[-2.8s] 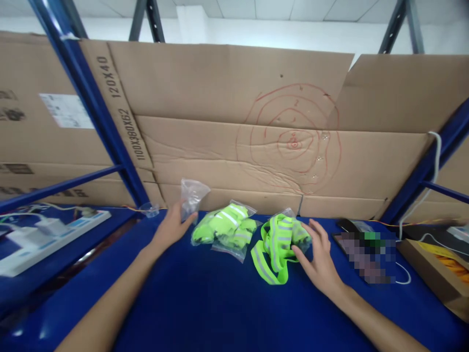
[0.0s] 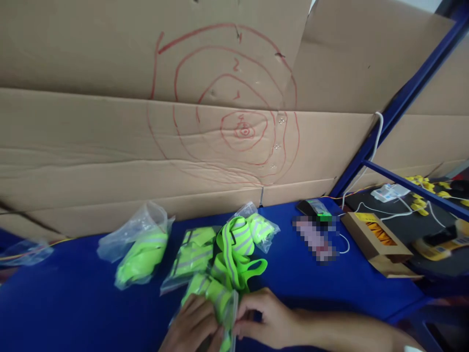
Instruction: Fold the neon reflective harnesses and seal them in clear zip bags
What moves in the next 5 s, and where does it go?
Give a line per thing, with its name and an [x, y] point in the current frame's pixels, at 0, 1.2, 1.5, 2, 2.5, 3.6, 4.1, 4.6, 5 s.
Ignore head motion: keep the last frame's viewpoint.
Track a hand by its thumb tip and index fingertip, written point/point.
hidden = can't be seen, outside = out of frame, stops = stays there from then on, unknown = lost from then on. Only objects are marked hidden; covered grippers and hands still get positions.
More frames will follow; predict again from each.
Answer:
clear zip bag: [210, 308] [198, 334] [199, 332] [215, 327] [214, 317] [226, 295] [230, 293] [227, 275] [217, 275]
neon reflective harness: [207, 298] [190, 316] [193, 315] [213, 321] [214, 313] [222, 295] [227, 297] [252, 268] [242, 265]
left hand: [217, 324]/[212, 342] [223, 323]/[215, 345] [227, 325]/[228, 338] outside/[221, 302] [234, 327]/[230, 286] [223, 319]/[225, 279] [215, 312]/[224, 303] [209, 315]/[207, 273] [206, 300]/[213, 288]
right hand: outside/[237, 334] [229, 327]/[240, 330] [229, 318]/[241, 329] [245, 297]/[256, 306] [234, 318]/[238, 306] [229, 313]/[223, 282] unknown

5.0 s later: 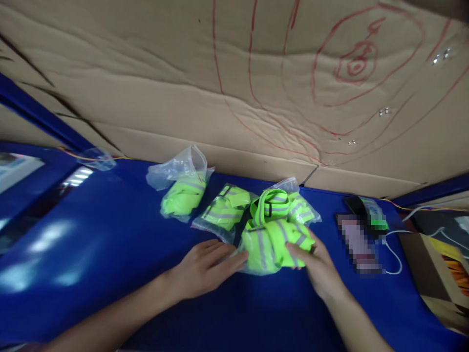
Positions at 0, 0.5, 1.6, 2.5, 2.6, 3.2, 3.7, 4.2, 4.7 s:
clear zip bag: [177, 167] [177, 167] [177, 167] [110, 147] [112, 153] [122, 185] stops
clear zip bag: [256, 252] [212, 209] [333, 219] [150, 193] [149, 190] [145, 169] [157, 183] stops
neon reflective harness: [277, 244] [315, 191] [325, 200] stops
clear zip bag: [224, 210] [224, 210] [229, 212] [224, 222] [224, 222] [224, 222] [243, 224] [250, 233] [250, 229]
neon reflective harness: [227, 207] [227, 207] [231, 209] [228, 216] [228, 216] [228, 216] [244, 218] [250, 224] [247, 223]
neon reflective harness: [270, 207] [270, 207] [270, 207] [270, 207] [270, 207] [272, 244] [284, 237] stops
left hand: [236, 264]/[244, 256] [199, 217]/[193, 199] [227, 228]/[222, 204] [107, 160]/[87, 147] unknown
right hand: [285, 245]/[287, 230] [338, 212]/[329, 200] [350, 222]/[354, 208] [174, 186]/[185, 174] [169, 182]/[185, 159] [262, 243]/[257, 218] [254, 278]/[256, 272] [265, 253]/[264, 259] [257, 264]/[260, 268]

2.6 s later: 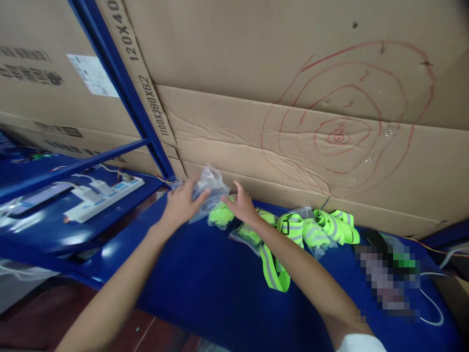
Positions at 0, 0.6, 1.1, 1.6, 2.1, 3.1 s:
clear zip bag: [196, 177] [196, 196] stops
clear zip bag: [211, 201] [212, 188] [215, 197] stops
clear zip bag: [251, 233] [251, 233] [268, 236] [273, 247] [272, 244] [270, 238]
neon reflective harness: [254, 230] [254, 230] [268, 234] [272, 241] [270, 240] [269, 237]
neon reflective harness: [279, 252] [292, 255] [301, 236] stops
right hand: [225, 196]/[234, 183] [284, 256]/[280, 233] [277, 277]/[278, 276] [286, 261]/[285, 271] [280, 270]/[282, 277] [346, 209]/[345, 238]

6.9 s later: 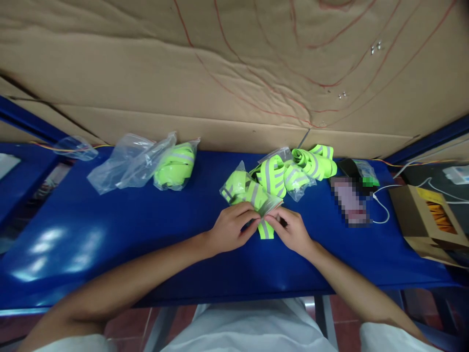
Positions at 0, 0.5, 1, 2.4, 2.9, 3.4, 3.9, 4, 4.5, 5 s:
clear zip bag: [251, 196] [251, 196] [253, 197] [260, 209] [266, 221] [259, 204] [234, 163] [262, 190] [313, 195] [219, 148]
neon reflective harness: [246, 192] [247, 192] [250, 193] [256, 205] [259, 215] [266, 203] [274, 180] [271, 206] stops
clear zip bag: [176, 165] [176, 165] [176, 165] [176, 165] [176, 165] [176, 165] [176, 165] [176, 165] [175, 161] [185, 187]
neon reflective harness: [175, 166] [175, 166] [175, 166] [175, 166] [175, 166] [175, 166] [175, 166] [175, 166] [174, 161] [186, 187]
left hand: [259, 221]/[260, 222] [263, 226]/[256, 225] [264, 233]/[259, 228] [259, 224]/[252, 195] [265, 237]/[266, 212] [243, 208]/[251, 180] [228, 181]/[209, 146] [250, 211]/[241, 174] [203, 168]/[197, 147] [180, 209]/[185, 184]
right hand: [266, 220]/[267, 222] [268, 220]/[271, 228] [267, 225]/[266, 233] [269, 218]/[269, 211] [261, 235]/[263, 227] [285, 205]/[300, 217] [311, 193]/[316, 180] [307, 215]/[312, 183] [308, 211]/[317, 192] [236, 151]/[246, 130]

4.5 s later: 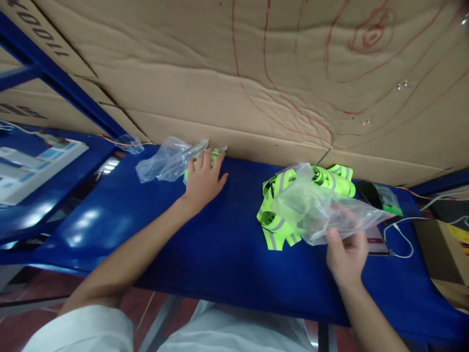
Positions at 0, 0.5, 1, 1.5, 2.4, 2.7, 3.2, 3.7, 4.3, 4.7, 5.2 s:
clear zip bag: [330, 211] [249, 156] [194, 194] stops
clear zip bag: [205, 162] [213, 186] [121, 193] [238, 199] [252, 224] [252, 223] [253, 222] [250, 220] [260, 234] [264, 236] [267, 237]
neon reflective harness: [204, 162] [214, 186] [125, 194] [239, 198] [249, 221] [251, 221] [248, 216] [246, 215] [257, 233] [258, 235] [261, 234]
left hand: [226, 171]/[225, 152] [205, 205]/[212, 183] [140, 216]/[101, 197] [224, 228]/[243, 225] [269, 261]/[251, 253] [263, 256]/[247, 251] [248, 236]/[251, 238] [252, 241]/[255, 242] [256, 262]/[266, 224] [258, 267]/[265, 227] [267, 262]/[279, 241]
right hand: [324, 226]/[334, 209] [261, 160]/[271, 142] [211, 144]/[222, 129] [274, 238]/[263, 230] [259, 251]/[265, 257] [262, 251]/[259, 259] [263, 252]/[267, 261] [265, 251]/[260, 247] [263, 246]/[265, 248] [267, 248]/[267, 254] [258, 255]/[256, 239]

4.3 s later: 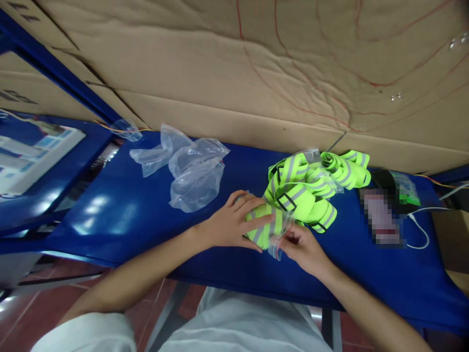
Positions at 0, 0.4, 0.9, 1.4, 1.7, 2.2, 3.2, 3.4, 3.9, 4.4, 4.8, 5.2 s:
neon reflective harness: [347, 169] [347, 169] [347, 169] [347, 169] [347, 169] [347, 169] [347, 169] [361, 170] outside [275, 231] [274, 238] [280, 258]
clear zip bag: [268, 227] [273, 231] [276, 232] [278, 229] [288, 233] [233, 180] [233, 172] [234, 173] [229, 181] stops
neon reflective harness: [264, 225] [265, 226] [269, 225] [274, 225] [285, 227] [341, 211] [332, 180] stops
left hand: [262, 254]/[273, 216] [265, 258]/[273, 219] [274, 253]/[288, 234] [270, 239]/[293, 240] [262, 227]/[281, 224] [229, 186]/[219, 163] [243, 192]/[248, 172] [250, 198]/[258, 179] [252, 202]/[260, 190] [266, 249]/[268, 191] [268, 258]/[275, 201] [268, 282]/[284, 218]
right hand: [270, 239]/[272, 239] [275, 241]/[274, 246] [266, 248]/[263, 231] [263, 243]/[261, 232] [279, 242]/[285, 244] [360, 210]/[355, 197] [348, 180]/[352, 159] [348, 176]/[347, 164] [431, 173]/[430, 171] [285, 239]/[280, 229] [271, 254]/[280, 216] [289, 257]/[278, 236]

